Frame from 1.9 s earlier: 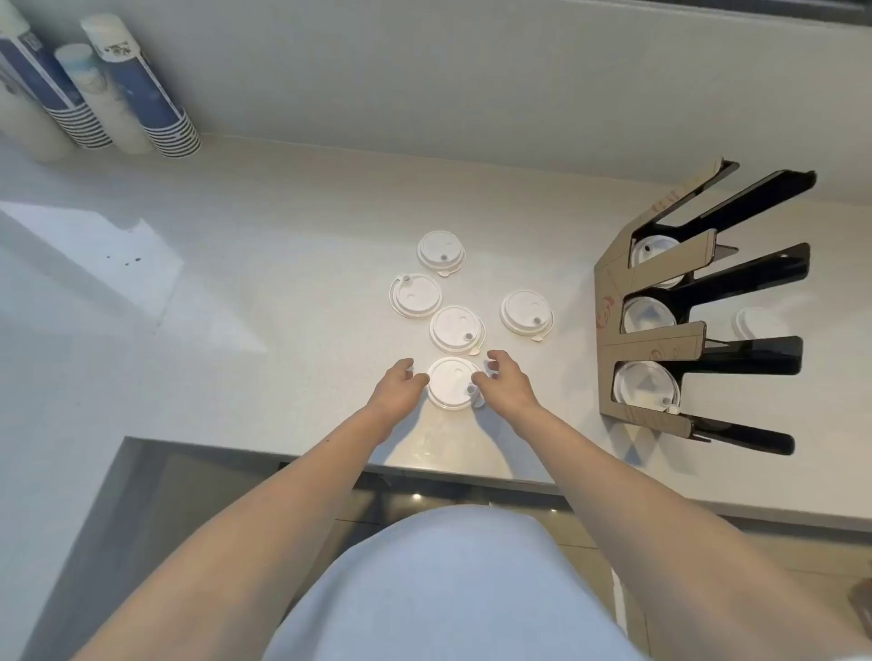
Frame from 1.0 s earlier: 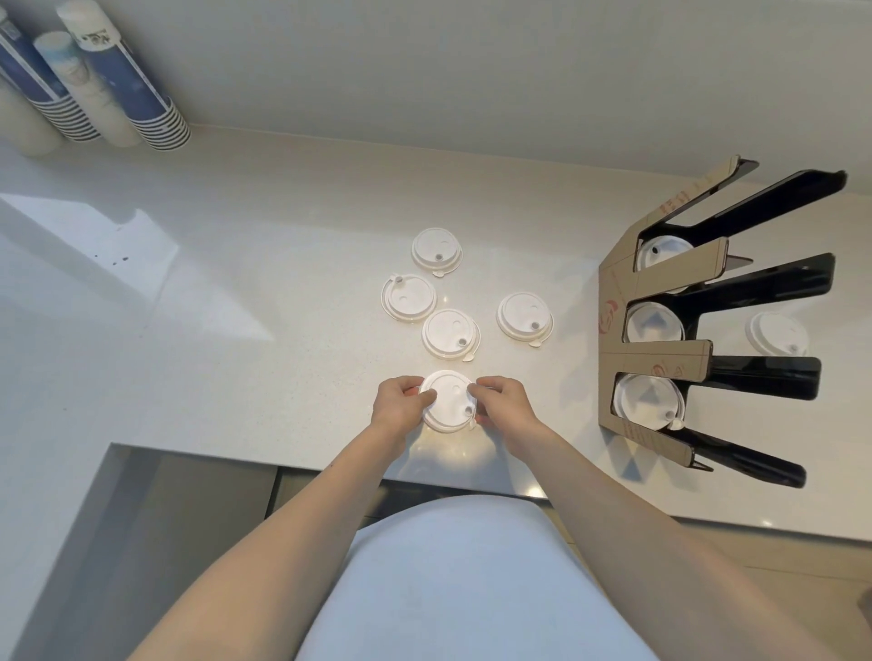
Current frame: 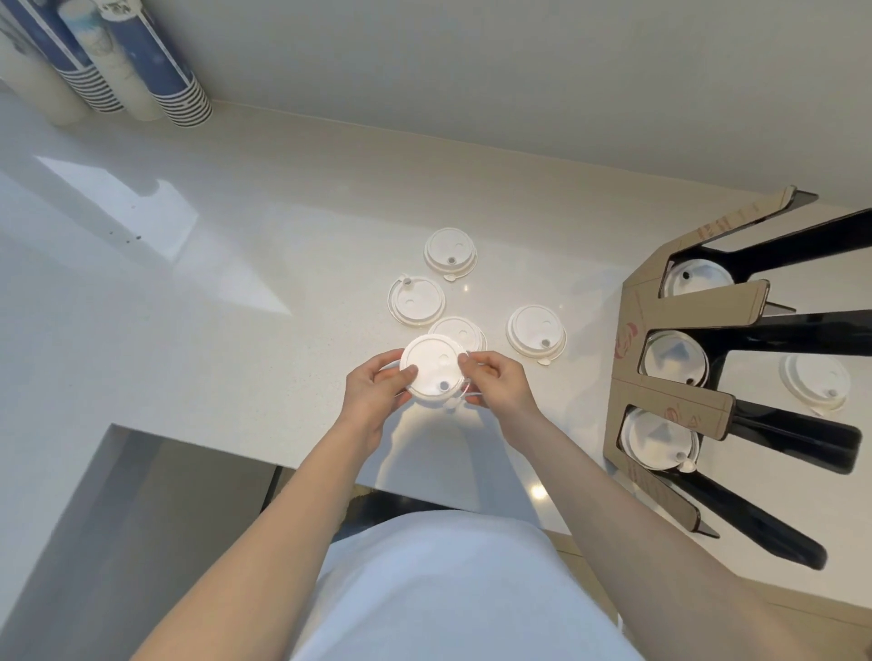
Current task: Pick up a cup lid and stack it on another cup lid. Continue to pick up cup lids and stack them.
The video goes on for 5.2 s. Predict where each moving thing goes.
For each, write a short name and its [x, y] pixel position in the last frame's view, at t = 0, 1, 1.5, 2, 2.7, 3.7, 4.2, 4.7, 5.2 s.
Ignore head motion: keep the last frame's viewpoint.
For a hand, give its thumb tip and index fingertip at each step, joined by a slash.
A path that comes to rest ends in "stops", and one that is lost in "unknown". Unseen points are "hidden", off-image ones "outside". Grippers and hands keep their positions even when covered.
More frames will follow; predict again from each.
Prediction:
white cup lid: [435, 368] [376, 338] [383, 333] [379, 343] hidden hidden hidden hidden hidden
white cup lid: [459, 334] [454, 343] [440, 318] [410, 323] [413, 322] [423, 323] [423, 328] stops
white cup lid: [537, 330] [537, 330] [537, 330] [537, 330] [537, 330] [537, 330] [537, 330] [532, 328] [517, 335]
left hand: [413, 369]/[407, 352] [358, 337]/[354, 326] [369, 330]/[365, 318] [373, 322]/[376, 305] [383, 319]/[386, 300] [383, 318]/[391, 307] [394, 337]/[393, 319] [395, 344]/[392, 331] [395, 340]/[389, 327]
right hand: [463, 356]/[464, 360] [438, 359]/[465, 324] [423, 337]/[443, 317] [394, 338]/[408, 312] [432, 316]/[437, 298] [436, 327]/[447, 304] [461, 325]/[478, 307] [514, 346]/[544, 305] [512, 351]/[537, 321]

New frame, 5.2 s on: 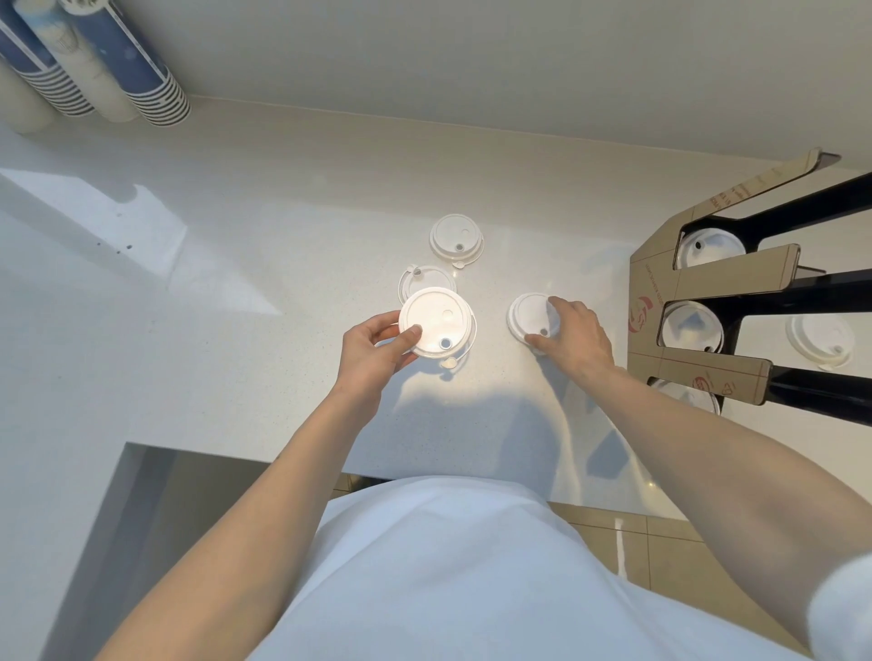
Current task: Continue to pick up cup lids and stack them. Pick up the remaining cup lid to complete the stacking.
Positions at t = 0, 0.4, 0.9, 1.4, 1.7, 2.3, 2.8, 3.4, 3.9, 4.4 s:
white cup lid: [436, 322] [432, 317] [418, 308] hidden hidden hidden hidden hidden hidden hidden
white cup lid: [533, 318] [501, 291] [453, 296] [447, 294] [442, 295] [438, 297] [432, 297] [385, 304] [361, 305] [354, 303]
left hand: [417, 332]/[409, 319] [414, 324]/[406, 315] [414, 311]/[411, 299] [408, 301]/[420, 296] [423, 303]/[421, 290] [412, 305]/[413, 289] [408, 310]/[404, 294] [367, 320]/[361, 309] [346, 324]/[339, 314] [338, 320]/[330, 311]
right hand: [530, 333]/[551, 302] [499, 315]/[511, 292] [454, 323]/[464, 292] [470, 298]/[467, 284] [470, 294]/[471, 277] [473, 298]/[472, 282] [461, 299]/[471, 280] [442, 292]/[451, 281] [419, 310]/[446, 277] [421, 309]/[442, 281]

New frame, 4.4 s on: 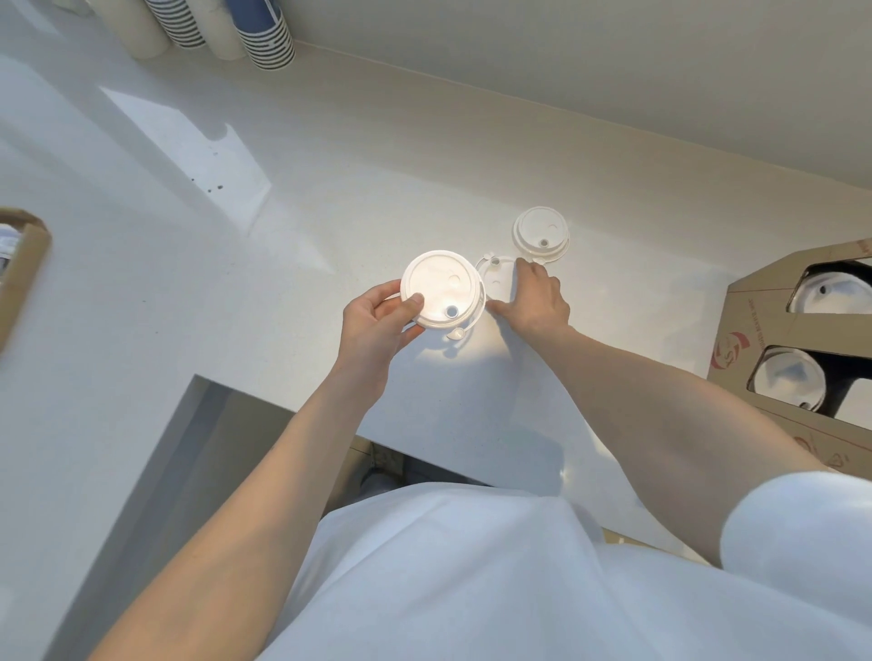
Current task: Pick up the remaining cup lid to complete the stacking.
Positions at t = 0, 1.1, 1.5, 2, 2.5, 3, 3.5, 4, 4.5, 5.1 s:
white cup lid: [441, 288] [476, 280] [472, 281] [480, 304] hidden hidden hidden hidden hidden hidden
white cup lid: [500, 279] [546, 262] [532, 282] [536, 293] [537, 311] [539, 307] [529, 296] [531, 294] [534, 284] [519, 273]
left hand: [419, 301]/[409, 289] [456, 282]/[457, 278] [465, 273]/[475, 259] [475, 269]/[483, 245] [488, 266]/[501, 254] [502, 283]/[504, 249] [492, 278]/[491, 242] [500, 297]/[493, 240] [491, 277]/[488, 258] [483, 274]/[471, 258]
right hand: [493, 301]/[519, 276] [538, 287]/[550, 253] [529, 295]/[535, 263] [554, 277]/[553, 247] [550, 266]/[536, 242] [551, 254]/[545, 248] [537, 291]/[549, 258] [555, 269]/[558, 251] [549, 280]/[562, 254] [539, 270]/[547, 254]

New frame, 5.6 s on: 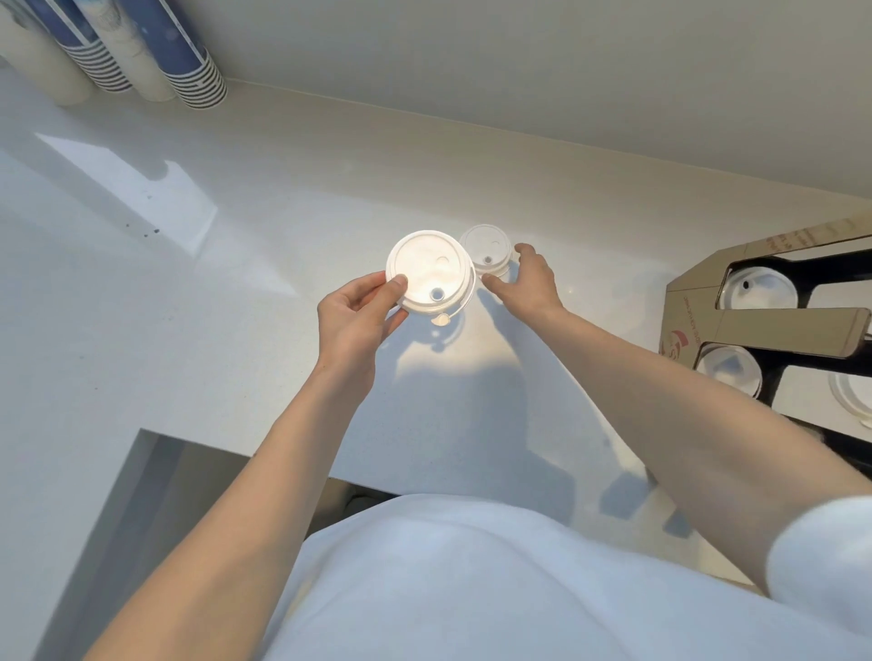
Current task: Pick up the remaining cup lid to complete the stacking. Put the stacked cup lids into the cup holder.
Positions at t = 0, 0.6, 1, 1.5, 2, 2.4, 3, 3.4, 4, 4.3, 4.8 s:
white cup lid: [428, 270] [418, 249] [418, 249] [419, 257] [369, 273] [332, 273] [324, 262] [351, 259] [406, 262] [417, 271] hidden
white cup lid: [486, 247] [486, 244] [487, 246] [441, 241] [393, 236] [380, 234] [378, 239] [414, 212] [421, 258] [437, 289] [474, 313]
left hand: [402, 282]/[396, 281] [391, 263]/[384, 266] [392, 263]/[382, 265] [395, 269]/[383, 274] [345, 288]/[337, 293] [306, 288]/[302, 297] [298, 275]/[295, 280] [329, 266]/[318, 269] [405, 267]/[392, 238] [429, 281]/[417, 237] [461, 297]/[465, 255]
right hand: [488, 277]/[514, 252] [475, 273]/[500, 242] [487, 269]/[501, 256] [506, 282]/[504, 265] [434, 288]/[454, 252] [381, 263]/[403, 217] [381, 262]/[394, 229] [410, 227]/[455, 193] [427, 257]/[465, 227] [485, 248]/[501, 250] [530, 268]/[534, 281]

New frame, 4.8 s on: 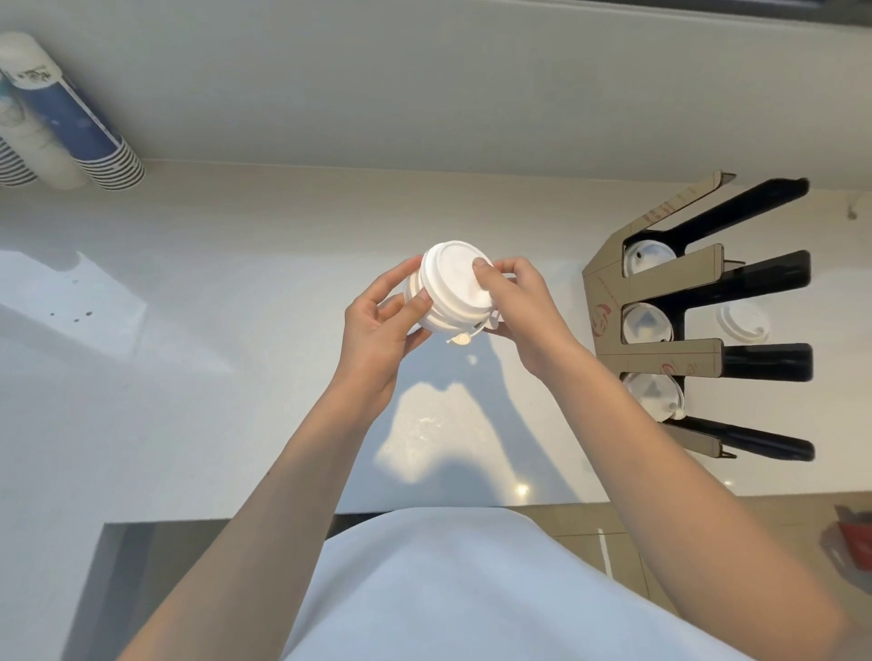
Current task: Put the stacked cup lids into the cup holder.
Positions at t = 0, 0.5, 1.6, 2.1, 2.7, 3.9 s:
white cup lid: [456, 282] [484, 303] outside outside [843, 427] [732, 406]
left hand: [430, 292]/[424, 260] [465, 296]/[461, 266] [758, 406]/[718, 364] [746, 413]/[719, 385] [711, 412]/[683, 392] [645, 402]/[612, 389]
right hand: [479, 261]/[483, 273] [516, 289]/[528, 296] [811, 387]/[794, 366] [798, 403]/[788, 386] [751, 403]/[738, 388] [697, 401]/[689, 393]

